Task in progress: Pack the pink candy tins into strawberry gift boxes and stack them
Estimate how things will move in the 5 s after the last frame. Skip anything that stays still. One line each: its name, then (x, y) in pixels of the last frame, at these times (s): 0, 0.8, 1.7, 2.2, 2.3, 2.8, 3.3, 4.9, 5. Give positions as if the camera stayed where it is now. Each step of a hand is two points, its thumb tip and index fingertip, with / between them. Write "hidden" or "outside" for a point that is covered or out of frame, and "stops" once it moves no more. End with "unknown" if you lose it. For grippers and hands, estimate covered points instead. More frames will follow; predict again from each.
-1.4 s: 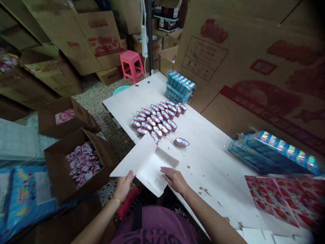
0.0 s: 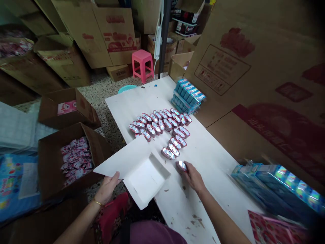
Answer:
pink strawberry gift box: (141, 176) (141, 177) (146, 172) (146, 173) (146, 174) (144, 175) (147, 173) hidden (151, 171)
pair of pink oval candy tins: (181, 165) (176, 180) (156, 165) stops
pair of pink oval candy tins: (175, 146) (175, 146) (173, 145) (167, 148) (170, 151) (156, 184) (165, 179) stops
pair of pink oval candy tins: (180, 137) (180, 137) (180, 137) (180, 137) (180, 137) (180, 137) (177, 135) (145, 173) (145, 173)
left hand: (119, 170)/(124, 167) (119, 173)/(124, 169) (129, 165)/(131, 165) (128, 164)/(131, 161) (128, 165)/(131, 162) (129, 166)/(132, 163) (128, 165)/(132, 165) unknown
right hand: (184, 171)/(183, 161) (175, 181)/(174, 168) (169, 153)/(175, 140) (166, 153)/(166, 142) (169, 155)/(170, 143) (160, 195)/(150, 188) (173, 141)/(180, 127) (163, 161)/(161, 151) (178, 139)/(180, 130)

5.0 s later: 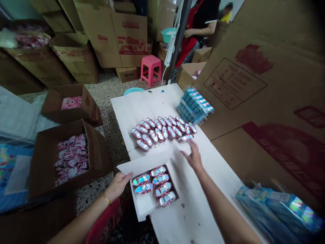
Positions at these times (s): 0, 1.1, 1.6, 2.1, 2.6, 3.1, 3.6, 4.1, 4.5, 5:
pink strawberry gift box: (151, 184) (152, 182) (149, 187) (149, 186) (150, 189) (169, 201) (170, 198) (162, 211) (162, 213) (168, 202)
pair of pink oval candy tins: (187, 136) (200, 173) (146, 210) (146, 205) (152, 198) (152, 198) (152, 198) hidden hidden hidden
left hand: (134, 172)/(137, 175) (134, 171)/(138, 169) (134, 174)/(139, 170) (133, 174)/(138, 171) (130, 189)/(130, 176) (154, 190)/(155, 176) (159, 188)/(160, 179) (158, 183)/(163, 178) (149, 222)/(164, 197) (152, 211)/(163, 197)
right hand: (182, 151)/(186, 141) (194, 177)/(202, 168) (147, 229)/(134, 210) (143, 226)/(130, 215) (165, 197)/(168, 182) (185, 224)/(190, 208) (184, 213)/(184, 200) unknown

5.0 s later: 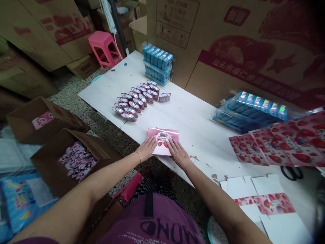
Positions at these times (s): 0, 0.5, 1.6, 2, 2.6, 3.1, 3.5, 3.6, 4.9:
pink strawberry gift box: (163, 142) (165, 137) (165, 134) (166, 134) (166, 134) (167, 134) stops
left hand: (154, 153)/(158, 141) (151, 146)/(149, 143) (151, 140)/(147, 143) (150, 143)/(149, 144) (151, 141)/(150, 143) (151, 139)/(151, 141) (153, 141)/(148, 129) (156, 142)/(152, 126) (157, 142)/(156, 130)
right hand: (171, 154)/(167, 142) (179, 149)/(179, 151) (180, 145)/(178, 147) (180, 146)/(178, 148) (180, 146)/(179, 148) (180, 146)/(179, 148) (180, 148)/(183, 138) (179, 148)/(179, 136) (176, 145)/(171, 138)

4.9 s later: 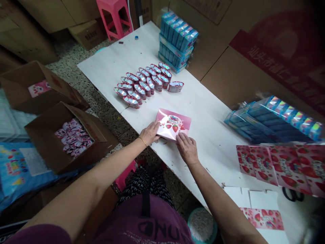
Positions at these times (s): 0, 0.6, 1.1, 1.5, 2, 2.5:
pink strawberry gift box: (173, 126) (173, 124) (168, 124) (228, 136) (227, 139) (227, 139)
pink strawberry gift box: (258, 219) (258, 219) (258, 219) (265, 227) (257, 229) (234, 213)
left hand: (159, 136)/(160, 123) (163, 137)/(163, 123) (161, 128)/(157, 118) (216, 139)/(217, 125) (192, 155)/(189, 149) (141, 139)/(145, 138)
right hand: (179, 144)/(176, 135) (174, 141)/(173, 130) (181, 152)/(185, 141) (220, 220)/(238, 212) (213, 218)/(228, 205) (202, 198)/(205, 184)

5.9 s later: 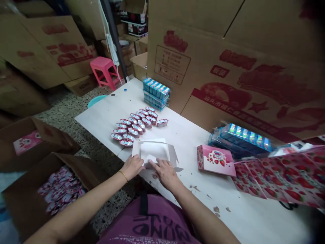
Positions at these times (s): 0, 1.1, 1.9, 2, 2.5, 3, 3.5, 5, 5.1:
pink strawberry gift box: (154, 155) (159, 150) (160, 151) (159, 151) (158, 154) (154, 155) (157, 156) (154, 158) (150, 155)
left hand: (145, 167)/(143, 165) (156, 167)/(156, 148) (157, 167)/(158, 151) (157, 168)/(159, 151) (151, 151)/(154, 145) (142, 151)/(133, 145) (147, 152)/(145, 146) (147, 172)/(141, 153) (138, 159)/(139, 154)
right hand: (153, 175)/(148, 161) (164, 144)/(160, 139) (166, 147)/(172, 134) (166, 146)/(170, 136) (167, 145)/(167, 143) (169, 160)/(168, 148) (164, 166)/(158, 160) (153, 164)/(148, 157) (156, 159)/(152, 153)

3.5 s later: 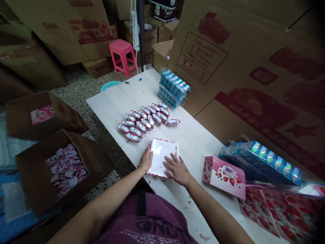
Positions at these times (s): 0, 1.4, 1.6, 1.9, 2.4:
pink strawberry gift box: (162, 158) (158, 160) (155, 156) (150, 153) (148, 152)
left hand: (152, 151)/(151, 144) (150, 177)/(147, 153) (143, 160)/(144, 153) (137, 159)/(137, 157) (128, 156)/(128, 151)
right hand: (167, 171)/(162, 163) (156, 164)/(152, 156) (160, 160)/(157, 153) (158, 159)/(157, 152) (173, 151)/(174, 146)

